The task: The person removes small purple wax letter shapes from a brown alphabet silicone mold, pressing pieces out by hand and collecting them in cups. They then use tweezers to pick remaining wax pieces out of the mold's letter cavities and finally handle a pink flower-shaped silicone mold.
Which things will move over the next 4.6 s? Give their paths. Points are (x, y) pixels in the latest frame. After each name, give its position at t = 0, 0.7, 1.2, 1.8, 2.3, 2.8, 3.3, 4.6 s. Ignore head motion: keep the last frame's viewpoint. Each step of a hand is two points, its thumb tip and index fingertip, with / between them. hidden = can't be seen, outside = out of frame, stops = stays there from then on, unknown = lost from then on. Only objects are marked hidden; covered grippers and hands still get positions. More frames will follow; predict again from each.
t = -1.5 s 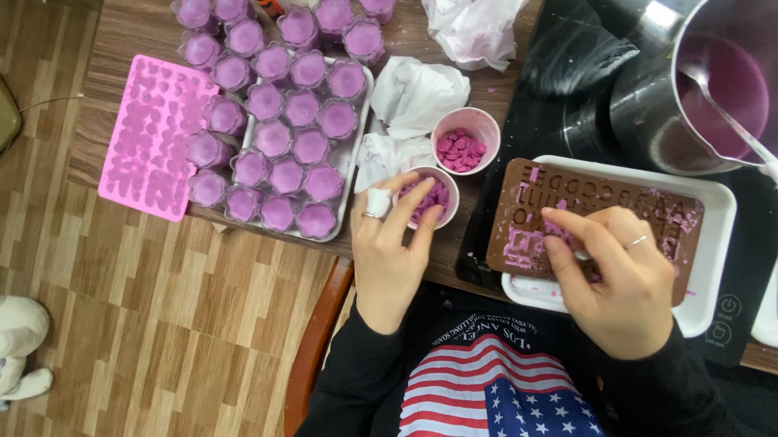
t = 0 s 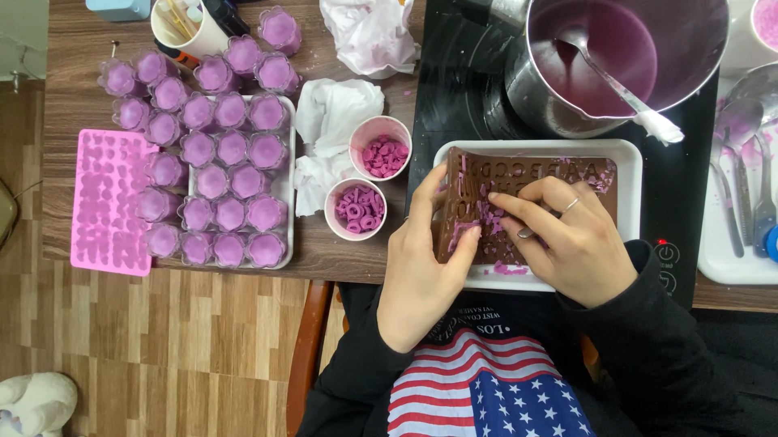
brown alphabet silicone mold: (530, 206) (524, 208) (523, 204) (511, 206) (511, 206) (511, 206) (511, 206) (527, 208)
metal tweezers: (526, 233) (544, 238) (569, 221) hidden hidden (539, 247) (558, 241) (524, 264)
purple wax letter: hidden (503, 214) (522, 202) (533, 214) (500, 238) (392, 229) hidden hidden
left hand: (473, 228)/(442, 161) (475, 231)/(429, 161) (466, 229)/(430, 161) (498, 231)/(483, 183) (504, 251)/(492, 217) (400, 239)/(371, 216) (368, 230)/(347, 209) (456, 238)/(423, 196)
right hand: (507, 224)/(495, 199) (503, 233)/(508, 203) (526, 209)/(536, 201) (547, 213)/(539, 213) (518, 231)/(511, 230) (505, 233)/(490, 227) (522, 222)/(516, 209) (476, 251)/(482, 219)

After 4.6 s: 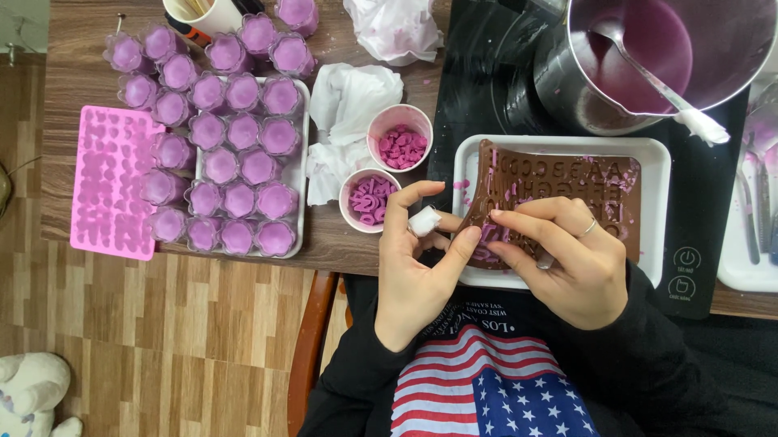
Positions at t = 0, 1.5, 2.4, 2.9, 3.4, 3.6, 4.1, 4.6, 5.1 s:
metal tweezers: (545, 261) (568, 239) hidden hidden hidden hidden hidden hidden (553, 249)
purple wax letter: (491, 227) (516, 216) (519, 233) (534, 225) (515, 252) (514, 254) (424, 229) hidden hidden
left hand: (474, 232)/(442, 188) (470, 224)/(449, 187) (506, 245)/(505, 227) (502, 241)/(511, 217) (508, 265)/(517, 230) (509, 267)/(507, 235) (435, 244)/(412, 217) (383, 223)/(355, 194) (466, 235)/(433, 178)
right hand: (493, 246)/(502, 214) (525, 215)/(531, 206) (528, 236)/(529, 234) (549, 220)/(552, 220) (523, 244)/(525, 241) (520, 244)/(524, 244) (517, 229)/(512, 221) (519, 229)/(517, 218) (523, 234)/(512, 213)

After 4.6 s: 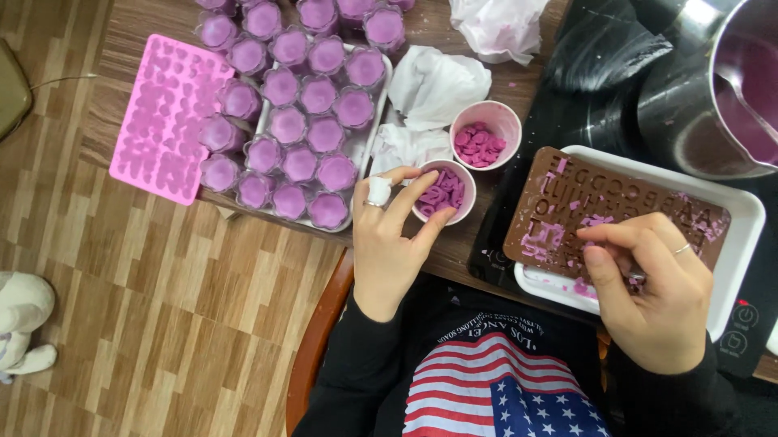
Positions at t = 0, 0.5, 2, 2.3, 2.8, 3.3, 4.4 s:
metal tweezers: hidden (618, 272) (626, 282) (658, 277) hidden hidden (614, 273)
purple wax letter: hidden hidden (576, 239) (596, 237) (574, 252) (508, 233) hidden
left hand: (450, 211)/(431, 176) (535, 240)/(515, 176) (551, 239)/(527, 183) (547, 227)/(538, 188) (571, 264)/(574, 231) (508, 248)/(494, 219) (531, 245)/(516, 177)
right hand: (591, 245)/(593, 233) (588, 252)/(582, 228) (576, 248)/(587, 222) (608, 243)/(602, 225) (583, 254)/(576, 238) (575, 248)/(563, 227) (577, 252)/(580, 227)

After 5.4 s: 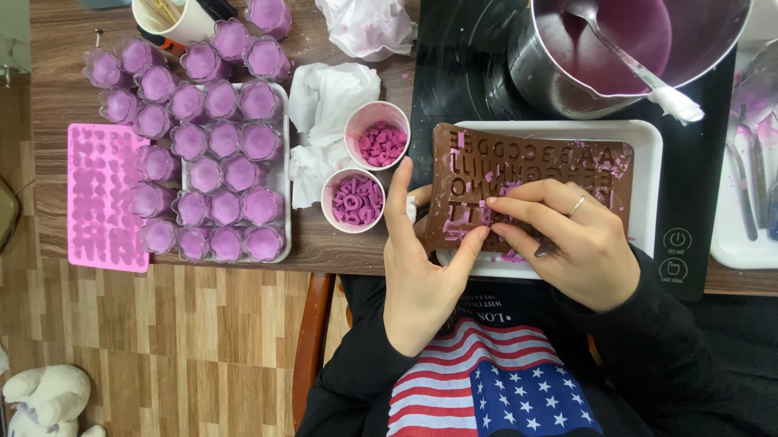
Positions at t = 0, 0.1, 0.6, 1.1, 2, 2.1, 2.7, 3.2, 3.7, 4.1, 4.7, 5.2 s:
metal tweezers: (545, 248) (546, 248) (549, 247) (558, 235) (575, 250) hidden hidden hidden hidden hidden hidden (548, 264)
purple wax letter: (486, 214) (488, 214) (493, 216) (502, 206) (496, 237) (492, 236) (500, 237) (493, 229) (422, 207) hidden hidden hidden
left hand: (480, 232)/(402, 159) (479, 231)/(396, 160) (478, 231)/(395, 166) (476, 235)/(398, 165) (499, 250)/(494, 218) (499, 250)/(488, 218) (497, 248)/(492, 219) (491, 240)/(485, 212) (429, 216)/(415, 193) (357, 208)/(341, 189) (411, 235)/(396, 216) (450, 238)/(447, 229)
right hand: (499, 227)/(495, 199) (498, 228)/(496, 198) (497, 231)/(497, 201) (506, 213)/(510, 198) (516, 223)/(514, 221) (527, 220)/(520, 215) (515, 243)/(512, 230) (511, 240)/(513, 221) (564, 198)/(571, 184) (570, 191)/(574, 178) (537, 211)/(539, 193) (492, 241)/(491, 223)

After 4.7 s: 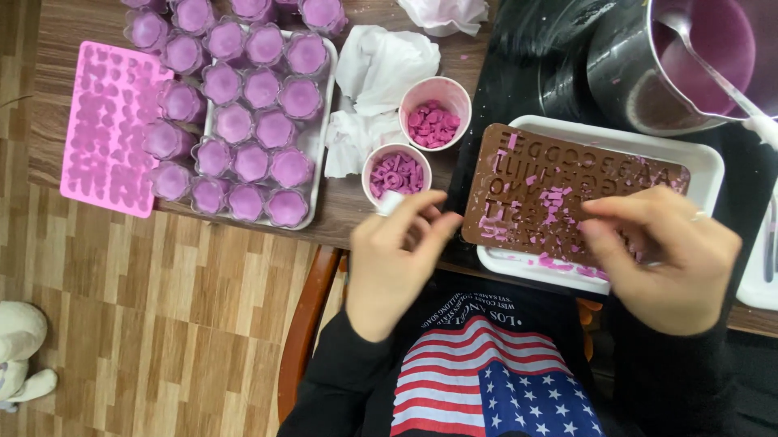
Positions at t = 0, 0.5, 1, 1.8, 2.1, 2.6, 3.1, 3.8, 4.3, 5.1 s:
brown alphabet silicone mold: (574, 202) (586, 200) (592, 203) (593, 202) (596, 202) (590, 199) (591, 199) (578, 192) stops
metal tweezers: hidden (596, 274) (593, 283) (601, 278) (600, 285) (607, 291) (605, 287) (643, 262) (638, 254) (647, 258)
purple wax letter: hidden hidden hidden (527, 230) (529, 225) (531, 226) (530, 227) (552, 226) (562, 226) (552, 238)
left hand: (455, 222)/(442, 199) (499, 231)/(494, 222) (508, 234)/(500, 216) (509, 226)/(467, 191) (505, 226)/(464, 188) (509, 230)/(472, 193) (508, 232)/(464, 195) (496, 221)/(470, 199) (543, 253)/(567, 218) (544, 248)/(553, 226)
right hand: (590, 219)/(599, 201) (537, 241)/(543, 223) (528, 248)/(538, 221) (534, 240)/(542, 219) (535, 242)/(536, 227) (531, 242)/(543, 231) (532, 243)/(542, 227) (561, 237)/(577, 222) (559, 249)/(567, 231) (562, 247)/(572, 231)

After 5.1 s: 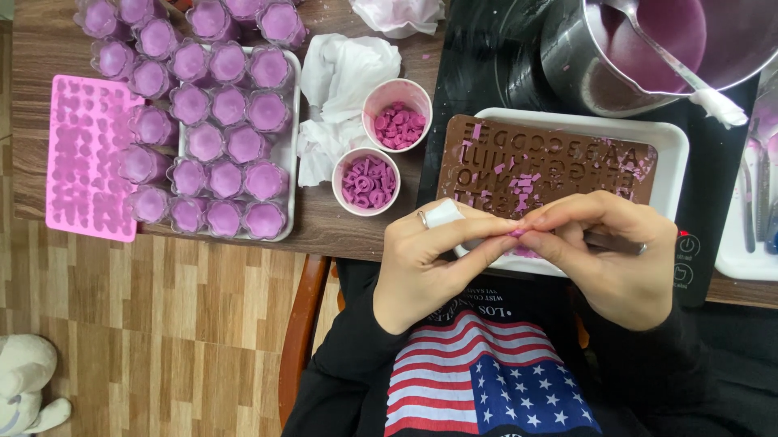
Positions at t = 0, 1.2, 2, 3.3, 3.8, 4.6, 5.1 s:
metal tweezers: (613, 244) (627, 236) (604, 236) (566, 257) (566, 267) (573, 267) (576, 274)
purple wax letter: (518, 232) (539, 223) (396, 194) hidden hidden hidden hidden
left hand: (508, 243)/(514, 221) (526, 253)/(529, 207) (390, 196)/(383, 186) (473, 223)/(459, 214) (476, 224)/(453, 192) (474, 223)/(435, 193) (475, 226)/(434, 198)
right hand: (531, 239)/(539, 223) (555, 230)/(567, 207) (542, 233)/(545, 215) (503, 239)/(504, 211) (504, 237)/(501, 213) (507, 227)/(505, 209) (506, 234)/(510, 217)

